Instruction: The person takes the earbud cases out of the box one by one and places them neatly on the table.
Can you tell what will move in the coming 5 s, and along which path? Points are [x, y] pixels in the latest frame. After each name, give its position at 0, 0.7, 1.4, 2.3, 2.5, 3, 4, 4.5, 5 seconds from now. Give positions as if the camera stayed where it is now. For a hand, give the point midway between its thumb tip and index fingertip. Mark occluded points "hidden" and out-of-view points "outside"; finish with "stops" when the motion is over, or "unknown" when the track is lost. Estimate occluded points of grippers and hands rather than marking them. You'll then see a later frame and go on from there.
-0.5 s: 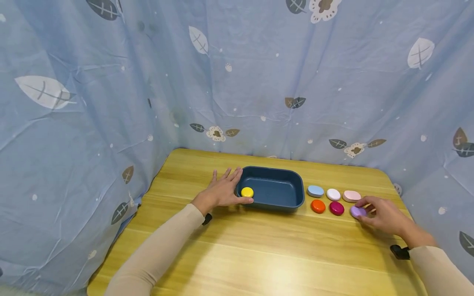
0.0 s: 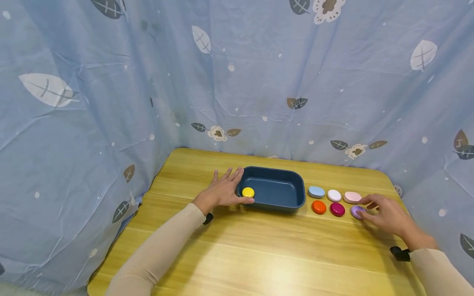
yellow round earbud case: [248, 192] [248, 192] [248, 192] [248, 193] [248, 194] [253, 186] [296, 193] [318, 210] [321, 221]
right hand: [355, 210] [317, 189] [268, 181] [246, 195] [246, 196] [249, 188] [292, 196] [314, 213] [317, 224]

